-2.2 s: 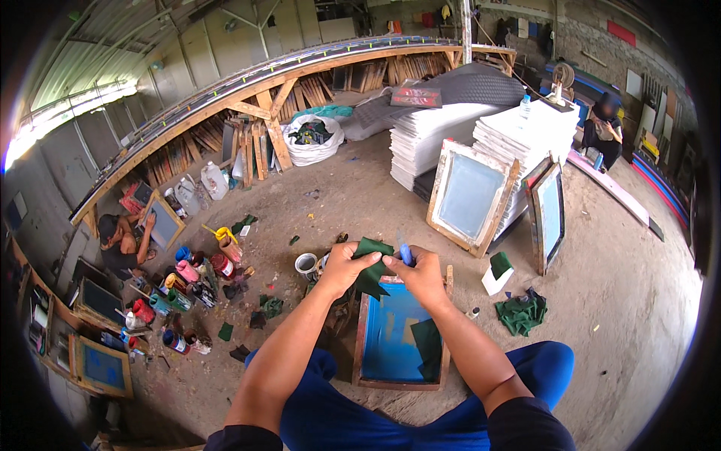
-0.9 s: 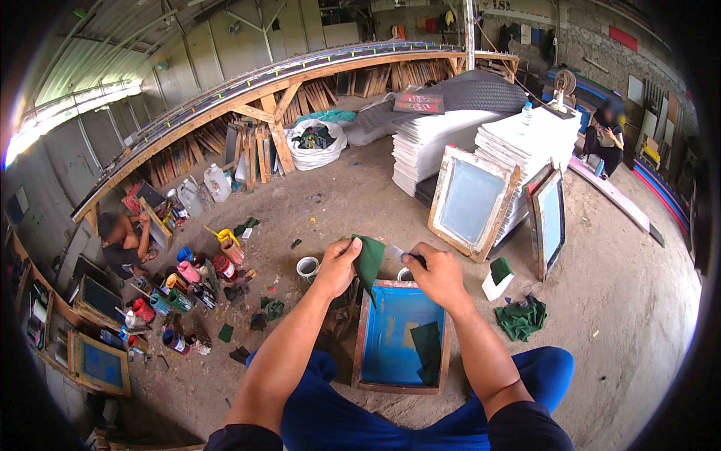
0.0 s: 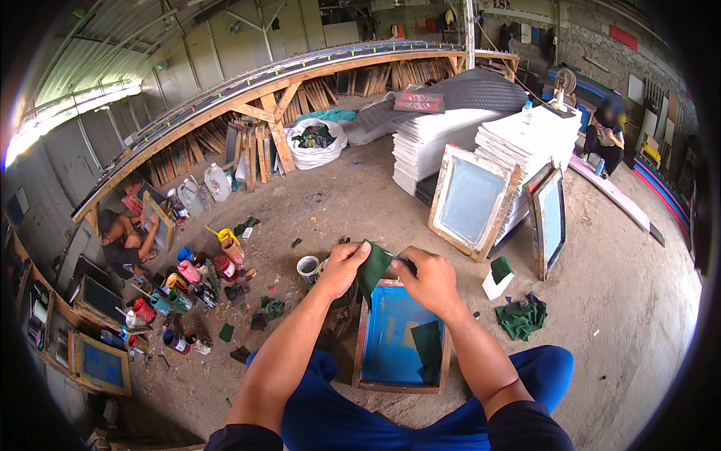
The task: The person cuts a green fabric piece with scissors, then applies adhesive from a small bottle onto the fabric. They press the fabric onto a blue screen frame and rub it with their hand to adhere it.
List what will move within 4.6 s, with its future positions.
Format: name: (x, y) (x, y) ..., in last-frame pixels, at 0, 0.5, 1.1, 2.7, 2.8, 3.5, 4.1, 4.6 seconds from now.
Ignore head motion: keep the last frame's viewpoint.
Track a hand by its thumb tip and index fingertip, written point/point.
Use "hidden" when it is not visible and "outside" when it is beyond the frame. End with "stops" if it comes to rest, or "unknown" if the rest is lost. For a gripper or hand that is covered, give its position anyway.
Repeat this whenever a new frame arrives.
green fabric strip: (373, 267) (377, 278) (385, 277) (479, 277) (483, 276) (501, 269) stops
blue utility knife: (403, 263) (399, 262) (404, 260) (511, 248) (517, 248) (534, 274) (442, 282) (426, 288)
left hand: (367, 244)/(376, 257) (381, 252)/(379, 265) (391, 263)/(385, 270) (468, 286)/(467, 291) (471, 285)/(469, 290) (484, 276)/(478, 279) (441, 277)/(440, 282) (420, 281)/(419, 285)
right hand: (396, 264)/(402, 262) (397, 266)/(403, 263) (403, 259)/(406, 257) (494, 256)/(501, 256) (500, 255)/(507, 255) (524, 278)/(531, 281) (441, 285)/(445, 288) (430, 299)/(428, 302)

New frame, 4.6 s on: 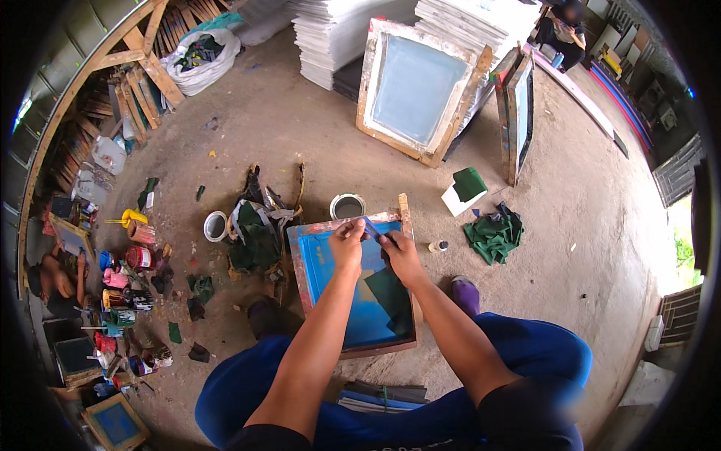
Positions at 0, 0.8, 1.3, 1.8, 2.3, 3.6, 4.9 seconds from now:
blue utility knife: (373, 230) (263, 276) (403, 214) (481, 223) (482, 214) stops
dark green pointed fabric piece: (390, 295) (390, 295) (390, 295) (390, 295) (386, 278) (350, 253) (372, 261)
left hand: (363, 219)/(362, 223) (260, 271)/(261, 272) (386, 231)/(382, 225) (469, 243)/(465, 241) (337, 277)/(332, 277) (304, 292)/(308, 298) (386, 285)/(382, 264)
right hand: (381, 240)/(379, 243) (283, 291)/(283, 280) (400, 234)/(402, 229) (477, 231)/(479, 230) (378, 287)/(383, 275) (333, 286)/(333, 257) (434, 249)/(445, 243)

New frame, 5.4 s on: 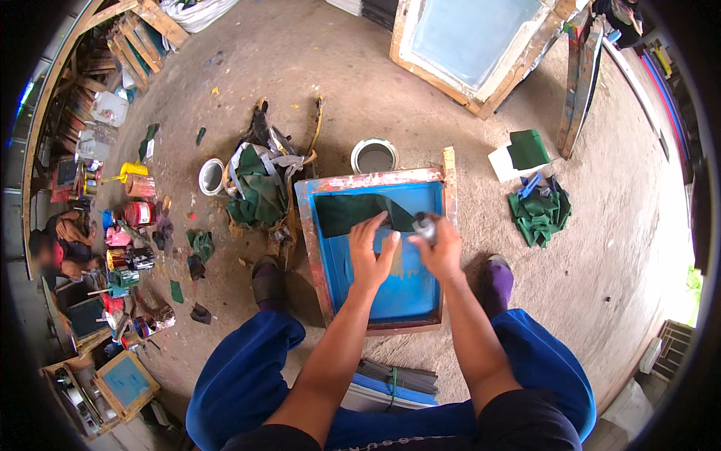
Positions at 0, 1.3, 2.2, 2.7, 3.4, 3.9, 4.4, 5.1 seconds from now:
small bottle with dark cap: (425, 227) (411, 226) (386, 236) (382, 235) (380, 246) (380, 245) (380, 235) (373, 242)
left hand: (396, 233)/(383, 213) (393, 230)/(385, 210) (382, 231)/(380, 219) (380, 226)/(374, 216) (369, 227)/(362, 224) (369, 229)/(362, 226) (356, 225)/(349, 222) (366, 223)/(365, 221)
right hand: (414, 234)/(428, 218) (401, 233)/(416, 222) (376, 246)/(389, 238) (373, 244)/(385, 238) (379, 234)/(374, 243) (379, 231)/(373, 238) (379, 222)/(375, 230) (364, 244)/(378, 239)

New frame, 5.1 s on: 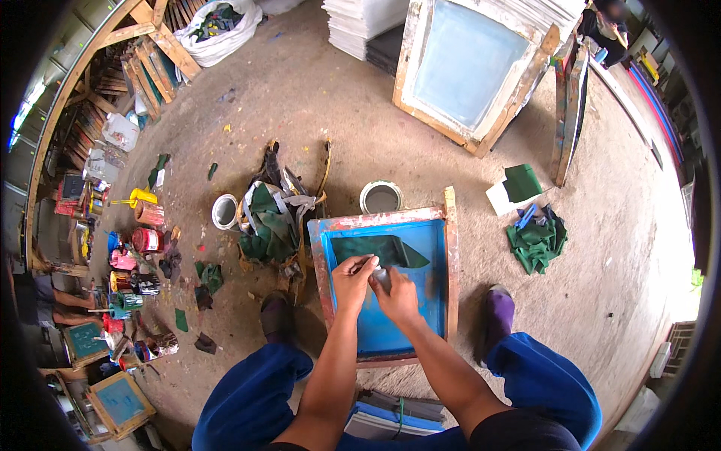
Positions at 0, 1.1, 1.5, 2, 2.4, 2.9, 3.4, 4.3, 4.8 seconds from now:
dark green pointed fabric piece: (376, 250) (376, 250) (376, 250) (376, 250) (376, 250) (414, 243) (418, 239) (420, 238) (415, 288)
small bottle with dark cap: (381, 276) (420, 263) (487, 244) stops
left hand: (374, 259)/(373, 257) (419, 254)/(407, 233) (394, 251)/(380, 241) (315, 268)/(302, 267) (312, 283)/(306, 285) (321, 281)/(321, 286) stops
right hand: (372, 279)/(384, 274) (408, 269)/(413, 264) (471, 245)/(482, 241) (475, 258)/(497, 244) (474, 262)/(497, 255) (380, 274)/(399, 247) (388, 276)/(411, 248) (397, 275)/(424, 251) (396, 296)/(419, 267)

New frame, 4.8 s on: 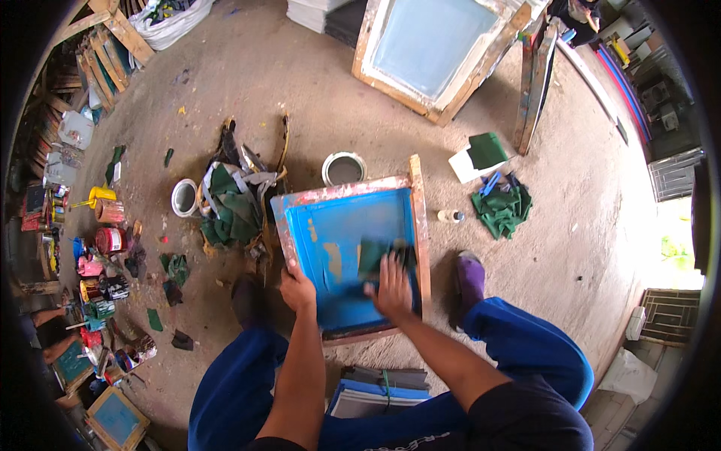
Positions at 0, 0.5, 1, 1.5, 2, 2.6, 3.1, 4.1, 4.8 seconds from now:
dark green pointed fabric piece: (385, 258) (322, 231) (359, 210) (330, 234) (326, 227) (345, 286) stops
left hand: (291, 259)/(288, 266) (293, 261)/(292, 268) (291, 261)/(292, 269) (292, 262)/(292, 271) (293, 262)/(294, 270) (334, 229)/(314, 222) (436, 192)/(427, 180) (429, 205)/(430, 191) (456, 169)/(459, 174)
right hand: (366, 268)/(386, 237) (335, 267)/(326, 235) (319, 252)/(325, 218) (332, 257)/(332, 224) (338, 275)/(328, 243) (419, 203)/(422, 199) (482, 164)/(489, 156) (489, 157)/(491, 157) (483, 168)/(489, 170)

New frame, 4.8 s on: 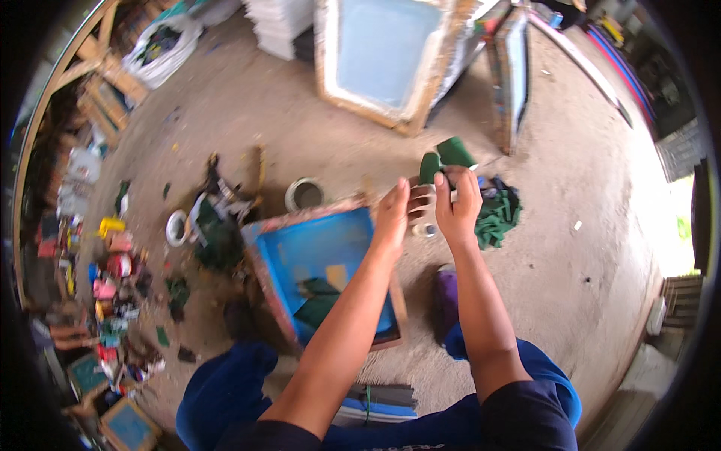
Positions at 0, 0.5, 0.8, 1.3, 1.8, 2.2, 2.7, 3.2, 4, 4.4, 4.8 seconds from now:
green fabric strip: (431, 169) (342, 275) (325, 248) (291, 253) (335, 233) (356, 241) (362, 281) (300, 241) (359, 243) (346, 224) (347, 223)
dark green pointed fabric piece: (318, 302) (318, 302) (318, 302) (318, 302) (318, 302) (318, 302) (318, 302) (318, 302) (318, 302) (318, 302) (329, 291)
left hand: (407, 183)/(417, 188) (331, 259)/(337, 260) (300, 245)/(293, 244) (266, 267)/(275, 269) (264, 267)/(273, 269) (263, 266)/(273, 269) (263, 265)/(272, 269) (266, 265)/(275, 269) (271, 275)/(279, 279) (272, 276)/(280, 278) (278, 295)/(285, 296)
right hand: (437, 179)/(445, 180) (348, 266)/(349, 263) (346, 236)/(356, 222) (288, 278)/(295, 246) (307, 262)/(326, 234) (329, 274)/(352, 246) (338, 295)/(351, 264) (289, 277)/(289, 244) (337, 271)/(349, 245) (329, 245)/(342, 220) (334, 311)/(333, 284)

